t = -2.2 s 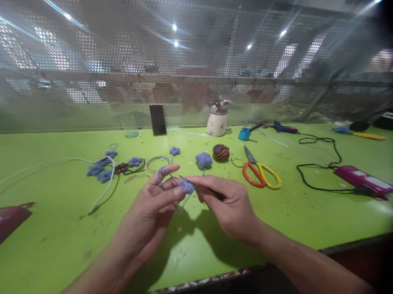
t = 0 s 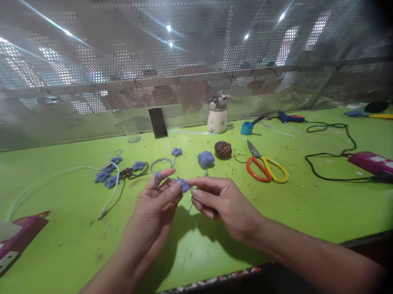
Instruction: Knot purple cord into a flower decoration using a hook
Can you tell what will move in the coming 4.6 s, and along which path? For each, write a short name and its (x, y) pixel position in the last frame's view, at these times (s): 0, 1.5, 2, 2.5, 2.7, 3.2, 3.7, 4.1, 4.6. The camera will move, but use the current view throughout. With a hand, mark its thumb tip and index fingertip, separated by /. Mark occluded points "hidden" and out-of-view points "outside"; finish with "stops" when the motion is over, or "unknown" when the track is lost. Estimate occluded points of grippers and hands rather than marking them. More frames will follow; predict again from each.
purple crocheted flower in progress: (183, 185) (190, 187) (188, 190) stops
green-handled crochet hook: (198, 192) (204, 184) (200, 188) (202, 188) (202, 191) stops
left hand: (181, 183)/(173, 171) (180, 183)/(180, 164) (192, 189)/(177, 159) (195, 191)/(182, 166) (195, 193)/(183, 168) stops
right hand: (190, 192)/(180, 181) (199, 187)/(187, 180) (196, 192)/(185, 186) (198, 194)/(185, 188) (197, 195)/(186, 186) (201, 195)/(188, 184) (198, 192)/(198, 188) stops

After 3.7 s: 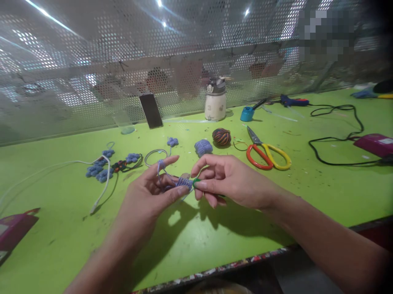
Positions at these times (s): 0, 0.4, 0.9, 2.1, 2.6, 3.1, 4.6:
green-handled crochet hook: (200, 184) (200, 184) (200, 184) (200, 182) (200, 183) (199, 185) (200, 192)
right hand: (194, 184)/(194, 180) (194, 184)/(194, 180) (193, 185)/(194, 181) (193, 185)/(188, 181) (192, 186)/(186, 180) (193, 186)/(178, 174) (184, 187)/(180, 177)

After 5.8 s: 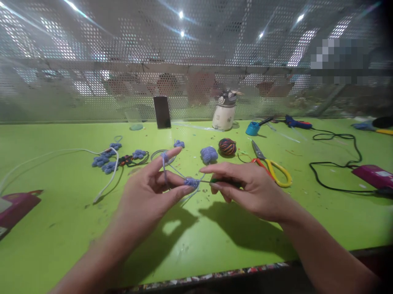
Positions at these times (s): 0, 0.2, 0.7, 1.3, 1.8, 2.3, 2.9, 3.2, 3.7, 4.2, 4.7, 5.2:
purple crocheted flower in progress: (192, 184) (192, 184) (189, 191) (188, 194) (187, 193) (192, 196) (191, 186) (190, 185) (178, 182) (189, 191) (179, 188) (191, 189)
green-handled crochet hook: (219, 183) (222, 182) (225, 187) (223, 194) (224, 189) (219, 191) (208, 187) (206, 182) (220, 185) (207, 184) (214, 183) (212, 177)
left hand: (196, 185)/(179, 150) (196, 186)/(181, 150) (188, 189)/(191, 161) (188, 193)/(198, 168) (188, 194)/(190, 154) (193, 194)/(199, 168) (196, 193)/(198, 161) (193, 184)/(181, 149) (179, 181)/(179, 158) (191, 190)/(193, 156) (178, 187)/(179, 155) (194, 187)/(191, 164)
right hand: (217, 185)/(201, 172) (219, 185)/(203, 171) (222, 191)/(204, 173) (220, 200)/(201, 182) (219, 194)/(203, 181) (216, 196)/(201, 184) (201, 189)/(192, 179) (203, 186)/(195, 172) (215, 191)/(204, 174) (202, 189)/(194, 177) (208, 189)/(201, 177) (208, 181)/(202, 171)

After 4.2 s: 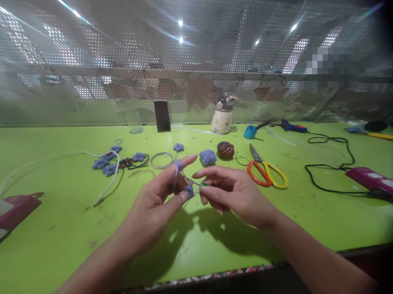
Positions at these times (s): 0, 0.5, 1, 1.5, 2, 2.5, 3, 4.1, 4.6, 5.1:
purple crocheted flower in progress: (189, 192) (180, 188) (190, 190) (190, 182) (194, 196) (199, 202) (189, 185) stops
green-handled crochet hook: (206, 185) (213, 184) (211, 178) (212, 176) (231, 183) (237, 170) (222, 185) hidden hidden hidden
left hand: (191, 191)/(193, 158) (179, 187)/(179, 158) (194, 188)/(190, 166) (190, 184)/(188, 181) (201, 202)/(195, 163) (204, 214)/(200, 163) (196, 191)/(186, 159) (194, 192)/(190, 164) (195, 192)/(192, 163) (192, 192)/(192, 163)
right hand: (201, 190)/(194, 178) (207, 190)/(201, 178) (207, 182)/(201, 173) (208, 176)/(201, 167) (216, 173)/(215, 171) (225, 166)/(220, 163) (214, 182)/(209, 177) (197, 181)/(195, 178) (196, 186)/(196, 183) (213, 172)/(214, 176)

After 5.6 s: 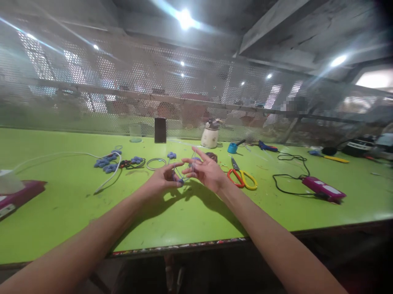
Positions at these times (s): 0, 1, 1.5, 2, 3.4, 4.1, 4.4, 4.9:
purple crocheted flower in progress: (181, 181) (173, 169) (163, 163) (164, 158) (146, 146) (165, 155) (161, 154) (173, 156)
ball of purple cord: (196, 164) (189, 164) (245, 136) (221, 141) (194, 169) stops
left hand: (183, 185)/(185, 164) (173, 175)/(176, 166) (165, 166)/(172, 155) (166, 160)/(168, 146) (144, 146)/(150, 134) (167, 158)/(172, 146) (159, 153)/(162, 142) (177, 162)/(179, 159)
right hand: (191, 164)/(193, 146) (186, 171)/(185, 165) (249, 133)/(244, 132) (217, 143)/(220, 135) (235, 146)/(232, 149) (186, 158)/(187, 163) (186, 157)/(187, 163) (181, 157)/(179, 158)

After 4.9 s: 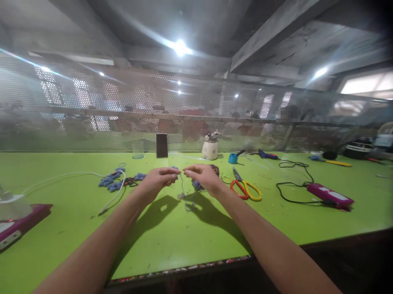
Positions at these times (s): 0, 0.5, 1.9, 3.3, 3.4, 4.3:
purple crocheted flower in progress: (176, 171) (180, 174) (182, 175) (188, 180) (186, 179) (188, 183)
left hand: (180, 177)/(182, 174) (179, 174)/(181, 169) (183, 176)/(182, 167) (189, 184)/(189, 183) (187, 184)/(188, 182) (185, 185)/(186, 185)
right hand: (184, 172)/(182, 173) (183, 176)/(186, 177) (185, 176)/(186, 179) (189, 173)/(192, 177) stops

